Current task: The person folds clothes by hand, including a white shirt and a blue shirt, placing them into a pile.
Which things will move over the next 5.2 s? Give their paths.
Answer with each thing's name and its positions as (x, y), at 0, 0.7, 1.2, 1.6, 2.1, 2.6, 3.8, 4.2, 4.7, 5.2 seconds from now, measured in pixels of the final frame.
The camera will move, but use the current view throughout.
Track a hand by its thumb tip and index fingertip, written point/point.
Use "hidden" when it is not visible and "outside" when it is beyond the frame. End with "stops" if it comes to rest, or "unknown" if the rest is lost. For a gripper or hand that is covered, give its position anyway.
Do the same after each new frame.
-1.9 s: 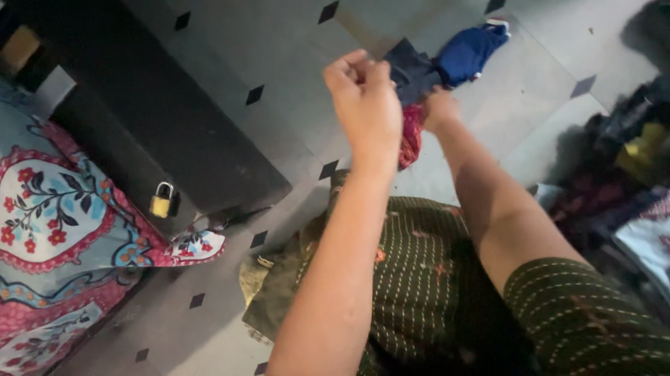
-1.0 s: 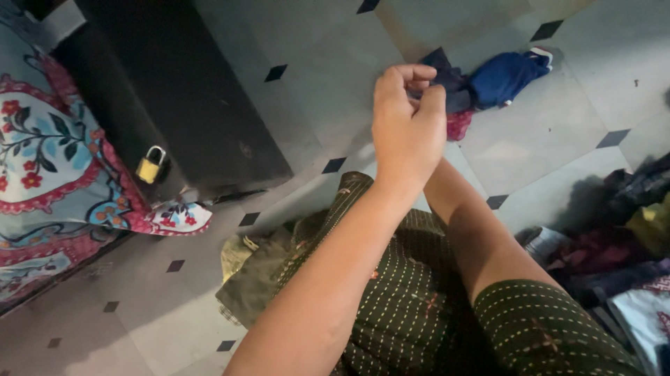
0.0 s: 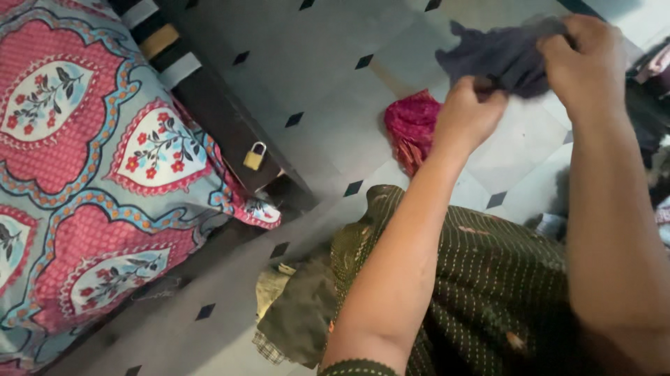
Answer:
dark gray shirt: (505, 59) (542, 145) (586, 173) (620, 182) (596, 165) outside (595, 159) (610, 160) (605, 159) (587, 163)
left hand: (507, 92)/(486, 80) (505, 94)/(514, 95) (510, 85)/(519, 90) (546, 115)/(551, 113) (495, 91)/(513, 98) (495, 168)/(508, 141) (497, 105)/(498, 89) (481, 134)/(509, 105) (510, 104)/(505, 92) (511, 109)/(510, 98)
right hand: (549, 50)/(553, 51) (586, 121)/(578, 100) (579, 127)/(575, 109) (600, 128)/(607, 87) (582, 134)/(578, 125) outside (589, 118)/(592, 113) (633, 103)/(638, 98) (619, 133)/(626, 105) (604, 127)/(618, 103)

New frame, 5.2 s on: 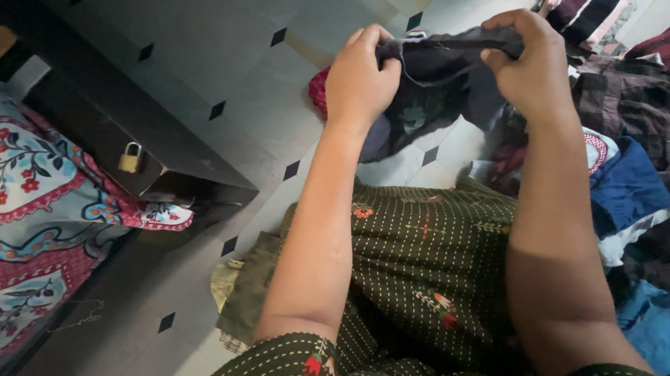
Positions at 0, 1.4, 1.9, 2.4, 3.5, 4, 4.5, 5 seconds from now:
dark gray shirt: (431, 92) (428, 94) (440, 77) (436, 91) (445, 95) (440, 83) (440, 100) (472, 88)
left hand: (392, 56)/(388, 45) (414, 63)/(406, 49) (393, 41)/(379, 33) (390, 28)/(375, 38) (440, 47)/(415, 59) (444, 51)/(427, 55) (434, 74)/(441, 51) (416, 94)/(418, 54)
right hand: (488, 56)/(492, 29) (451, 59)/(452, 43) (500, 31)/(504, 18) (500, 56)/(501, 20) (486, 38)/(488, 29) (461, 56)/(461, 24) (465, 80)/(446, 29) (523, 32)/(526, 10)

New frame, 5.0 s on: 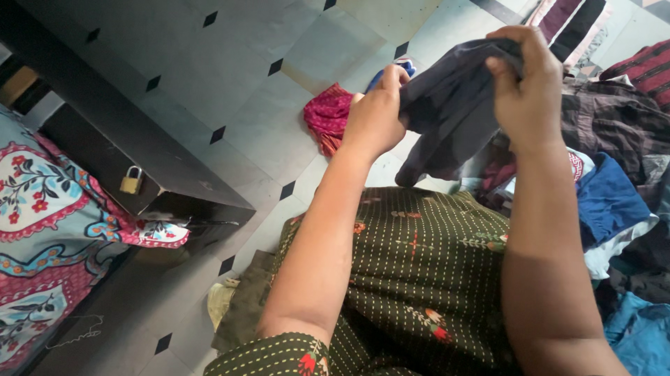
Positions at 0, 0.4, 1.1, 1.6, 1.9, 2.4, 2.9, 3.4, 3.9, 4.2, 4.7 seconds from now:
dark gray shirt: (452, 110) (455, 97) (457, 108) (384, 152) (298, 215) outside outside outside (376, 368) (368, 321) (398, 348)
left hand: (402, 115)/(402, 79) (392, 73)/(394, 57) (418, 113)/(413, 102) (335, 93)/(334, 86) (231, 138)/(225, 131) outside (572, 366)/(596, 363) (563, 366)/(591, 335) (358, 298)/(347, 274) (315, 289)/(285, 268) (313, 280)/(296, 244)
right hand: (495, 60)/(495, 41) (502, 63)/(500, 42) (495, 67)/(496, 47) (465, 75)/(457, 61) (431, 83)/(393, 78) (597, 245)/(577, 236) (659, 276)/(652, 270) outside/(660, 273) (561, 299)/(561, 295) (465, 288)/(465, 257) (428, 296)/(436, 248)

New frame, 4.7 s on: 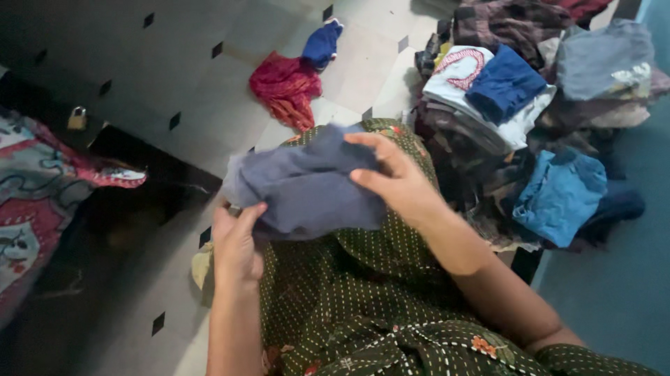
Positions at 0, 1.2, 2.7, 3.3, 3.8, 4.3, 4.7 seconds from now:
dark gray shirt: (306, 188) (484, 81) (486, 107) stops
blue shirt with white and pink trim: (321, 45) (321, 45) (321, 45) (312, 47) outside (306, 0) outside
left hand: (261, 203)/(245, 183) (369, 49)/(367, 41) (256, 23)/(254, 19) (268, 22)/(268, 19) (262, 18)/(233, 2) (293, 20)/outside (298, 12)/outside
right hand: (354, 179)/(352, 137) (486, 85)/(493, 68) (334, 98)/(328, 92) (306, 77)/(304, 75) outside outside outside

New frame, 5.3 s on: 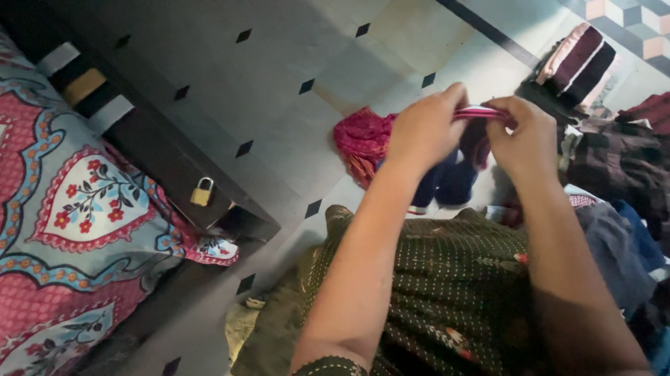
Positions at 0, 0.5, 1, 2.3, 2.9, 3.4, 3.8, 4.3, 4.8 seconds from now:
blue shirt with white and pink trim: (456, 162) (469, 171) (554, 241) outside outside outside outside outside outside
left hand: (462, 118)/(458, 106) (392, 127)/(394, 122) (364, 150)/(368, 144) (326, 238)/(339, 237) (342, 227)/(331, 221) (318, 232)/(321, 224) (316, 226)/(310, 229) (432, 313)/(419, 257) outside
right hand: (492, 121)/(490, 104) (554, 128)/(541, 110) (648, 171)/(638, 167) (534, 252)/(510, 249) (523, 226)/(519, 220) (556, 237)/(552, 225) (572, 240)/(570, 228) (497, 310)/(489, 280) outside

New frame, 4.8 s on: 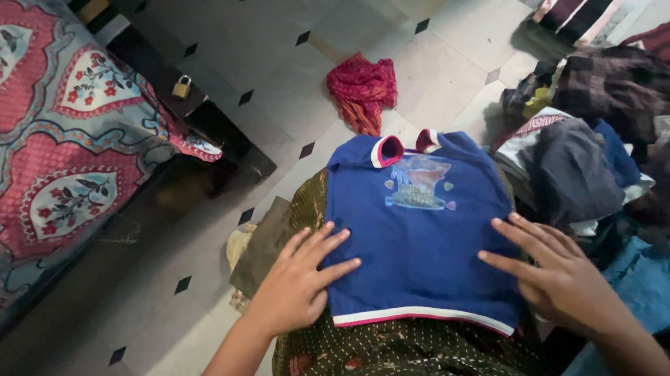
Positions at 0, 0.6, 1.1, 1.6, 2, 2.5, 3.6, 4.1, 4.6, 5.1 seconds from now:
blue shirt with white and pink trim: (421, 232) (426, 282) (416, 202) (412, 194) (422, 215) (427, 215) (381, 212) (382, 214) (369, 211) (369, 211)
left hand: (319, 285)/(360, 260) (298, 362)/(365, 344) (339, 186)/(344, 175) (352, 184)/(333, 158) (361, 201)/(342, 175) (351, 176)/(341, 162) (363, 198)/(345, 159) (350, 207)/(347, 176) (374, 212)/(349, 175) (354, 205)/(333, 197)
right hand: (524, 273)/(485, 251) (598, 331)/(525, 311) (524, 187)/(512, 183) (483, 192)/(478, 157) (491, 210)/(507, 171) (496, 179)/(511, 159) (389, 292)/(373, 243) (387, 282)/(380, 262) (378, 207)/(361, 171) (398, 212)/(405, 177)

